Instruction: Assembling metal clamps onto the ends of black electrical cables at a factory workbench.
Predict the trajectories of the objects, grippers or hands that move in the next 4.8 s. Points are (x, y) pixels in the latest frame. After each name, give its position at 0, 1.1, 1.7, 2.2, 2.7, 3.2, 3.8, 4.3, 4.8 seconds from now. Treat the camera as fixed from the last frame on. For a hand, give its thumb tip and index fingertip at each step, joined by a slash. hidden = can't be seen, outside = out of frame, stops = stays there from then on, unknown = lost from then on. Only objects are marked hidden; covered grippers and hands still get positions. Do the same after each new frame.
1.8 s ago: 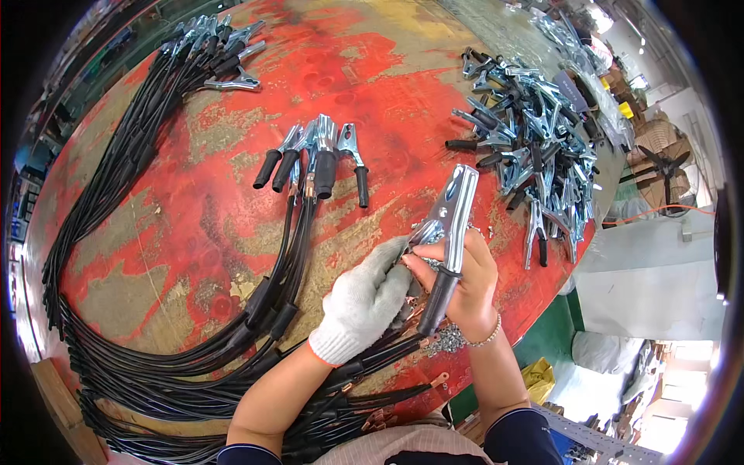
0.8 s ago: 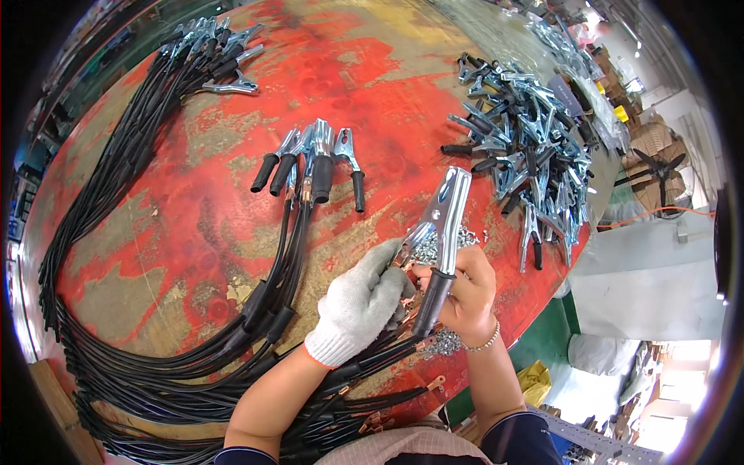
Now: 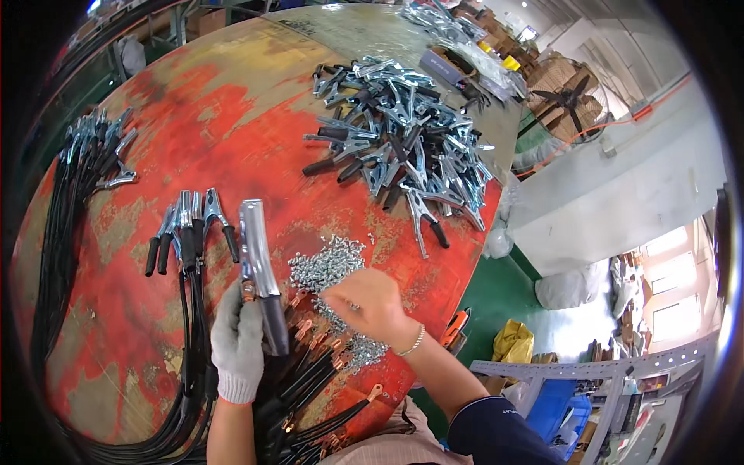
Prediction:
metal clamp with black grip: (258, 265) (207, 234) stops
metal clamp with black grip: (422, 219) (441, 276) (396, 286) (337, 292) (337, 297) (221, 250) (315, 280) (326, 291) (336, 279)
black cable with copper lug: (249, 295) (220, 307) stops
black cable with copper lug: hidden (270, 312) (273, 301) (285, 310) (291, 311) (284, 308) (275, 303) (283, 310) (264, 301)
left hand: (246, 304)/(241, 280) (267, 320)/(257, 315) (278, 308)/(282, 311) (288, 320)/(290, 324) (292, 321)/(293, 323) (222, 286)/(236, 278) (272, 315)/(275, 300) (280, 322)/(282, 305) (277, 316)/(273, 280)
right hand: (329, 302)/(330, 295) (467, 249)/(443, 234) (423, 265)/(403, 252) (352, 288)/(344, 257) (353, 297)/(343, 260) (281, 278)/(281, 261) (298, 291)/(291, 279) (299, 299)/(290, 288) (325, 294)/(314, 287)

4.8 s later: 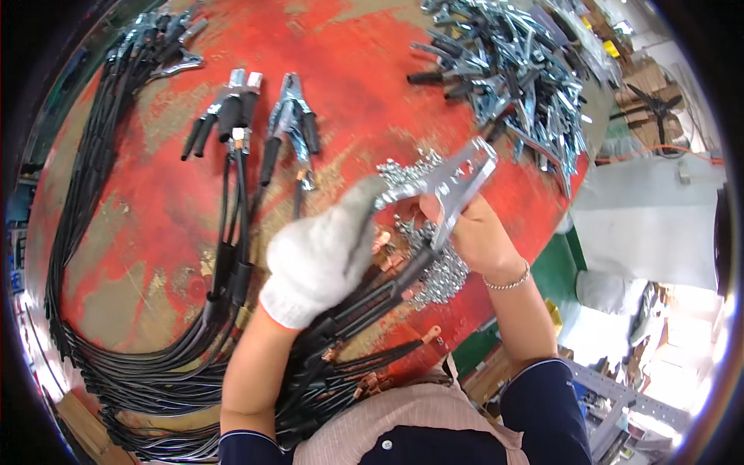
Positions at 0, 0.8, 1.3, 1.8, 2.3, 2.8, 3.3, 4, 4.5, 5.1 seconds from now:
metal clamp with black grip: (448, 195) (303, 144) (392, 169) stops
black cable with copper lug: (353, 203) (319, 179) (355, 196) (352, 202) stops
left hand: (364, 224)/(373, 180) (327, 193)/(325, 170) (353, 216)/(345, 182) (354, 219)/(352, 190) (352, 216)/(351, 184) (352, 213)/(351, 182) (350, 215)/(350, 182) (350, 213)/(349, 182) (347, 212)/(347, 178) (353, 215)/(360, 191)
right hand: (422, 211)/(407, 201) (447, 306)/(451, 300) (391, 203)/(396, 189) (366, 198)/(363, 185) (362, 200)/(363, 183) (362, 198)/(359, 183) (361, 201)/(359, 185) (357, 204)/(357, 185) (356, 203)/(356, 185) (364, 204)/(362, 180)

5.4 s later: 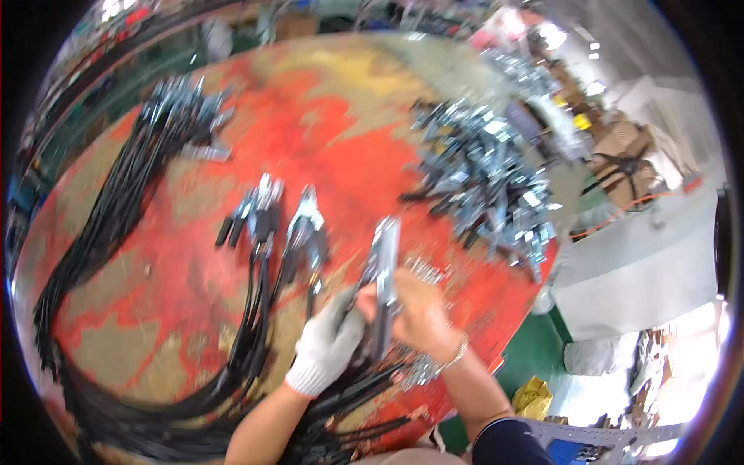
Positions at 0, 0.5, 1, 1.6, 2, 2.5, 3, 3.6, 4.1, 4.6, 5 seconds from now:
metal clamp with black grip: (384, 279) (374, 282) (367, 283) (358, 279) (342, 266) (321, 259) (325, 266) (348, 272) (398, 280) (415, 295) (342, 263)
black cable with copper lug: hidden hidden hidden hidden hidden (328, 289) (333, 295) (348, 302) (361, 307) (369, 317) (366, 315)
left hand: (353, 314)/(355, 290) (352, 309)/(360, 295) (353, 309)/(365, 299) (340, 306)/(332, 270) (346, 303)/(346, 292) (335, 302)/(333, 287) (339, 304)/(337, 291) (340, 297)/(345, 291) (360, 314)/(365, 302) (366, 321)/(368, 303) (335, 305)/(341, 281)
right hand: (364, 307)/(371, 294) (360, 312)/(362, 297) (409, 313)/(403, 298) (369, 256)/(339, 268) (526, 327)/(508, 316) (451, 393)/(439, 392) (479, 382)/(472, 386) (380, 304)/(381, 295) (386, 286)/(385, 283) (397, 289)/(386, 288) (429, 374)/(430, 369)

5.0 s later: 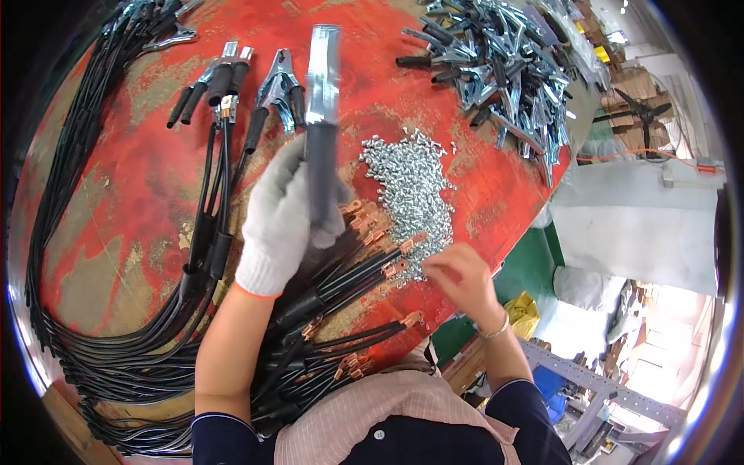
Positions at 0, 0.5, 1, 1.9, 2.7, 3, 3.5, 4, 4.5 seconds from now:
metal clamp with black grip: (322, 116) (319, 120) (398, 138) (398, 133) (397, 134) (392, 138) (379, 139) (390, 138) (285, 99)
black cable with copper lug: (350, 182) (346, 179) (343, 176) (341, 174) (343, 173) (338, 173) (332, 173) (340, 172) (272, 145)
left hand: (311, 168)/(321, 142) (319, 160)/(321, 143) (348, 189)/(348, 159) (347, 189)/(350, 159) (347, 189)/(349, 160) (344, 188)/(346, 161) (338, 186)/(343, 154) (340, 186)/(345, 160) (282, 166)/(256, 121)
right hand: (428, 271)/(429, 265) (427, 283)/(432, 278) (399, 188)/(408, 174) (362, 169)/(361, 152) (353, 171)/(360, 154) (351, 170)/(353, 150) (362, 184)/(361, 159) (367, 186)/(368, 172) (519, 170)/(534, 158)

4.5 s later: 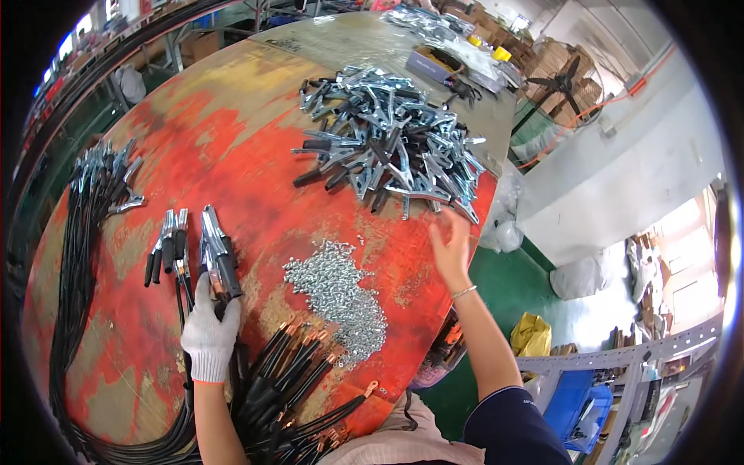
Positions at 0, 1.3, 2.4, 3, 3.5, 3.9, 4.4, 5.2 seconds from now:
metal clamp with black grip: (442, 199) (445, 247) (391, 276) (335, 306) (329, 317) (327, 318) (325, 319) (293, 276)
black cable with copper lug: (217, 291) (225, 312) stops
black cable with copper lug: hidden (268, 326) (265, 314) (286, 326) (291, 328) (291, 328) (291, 329) (273, 296)
left hand: (232, 302)/(204, 272) (265, 337)/(257, 331) (269, 320)/(270, 324) (289, 340)/(285, 330) (290, 336)/(289, 333) (289, 336)/(290, 333) (288, 334)/(291, 325) (264, 307)/(273, 301)
right hand: (434, 228)/(444, 210) (462, 267)/(444, 251) (418, 277)/(401, 254) (341, 308)/(331, 277) (328, 330)/(322, 297) (327, 331)/(319, 291) (327, 329)/(320, 293) (323, 240)/(326, 234)

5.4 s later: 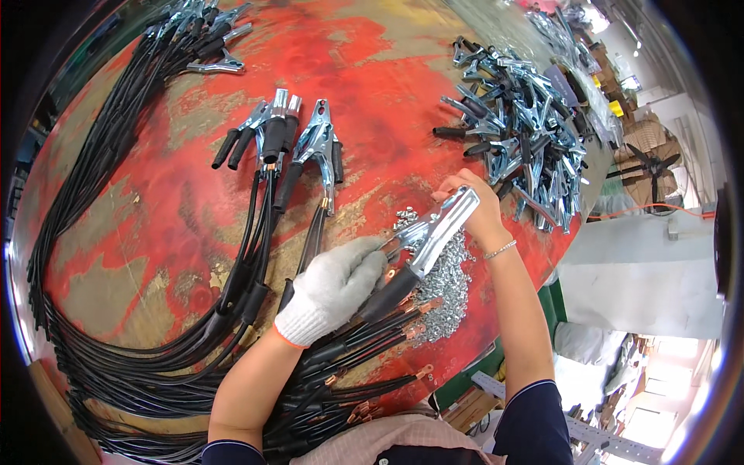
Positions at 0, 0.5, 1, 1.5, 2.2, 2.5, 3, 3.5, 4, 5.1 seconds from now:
metal clamp with black grip: (432, 238) (450, 253) (433, 233) (373, 207) (417, 227) (429, 230) (426, 228) (427, 228) (429, 229) (332, 175)
black cable with copper lug: (388, 246) (393, 257) (380, 243) (380, 245) (381, 246) (384, 253) (378, 251) (377, 253) (379, 253) (311, 213)
left hand: (380, 262)/(377, 253) (384, 272)/(387, 257) (374, 257)/(377, 225) (362, 236)/(369, 218) (376, 261)/(383, 238) (381, 266)/(383, 243) (379, 266)/(382, 238) (379, 265)/(381, 238) (377, 266)/(381, 237) (325, 229)/(305, 190)
right hand: (441, 194)/(447, 194) (406, 248)/(405, 250) (453, 300)/(451, 286) (403, 358)/(403, 353) (419, 345)/(422, 342) (413, 260)/(422, 247) (396, 253)/(400, 242) (390, 256)/(396, 242) (396, 264)/(402, 250) (501, 227)/(512, 209)

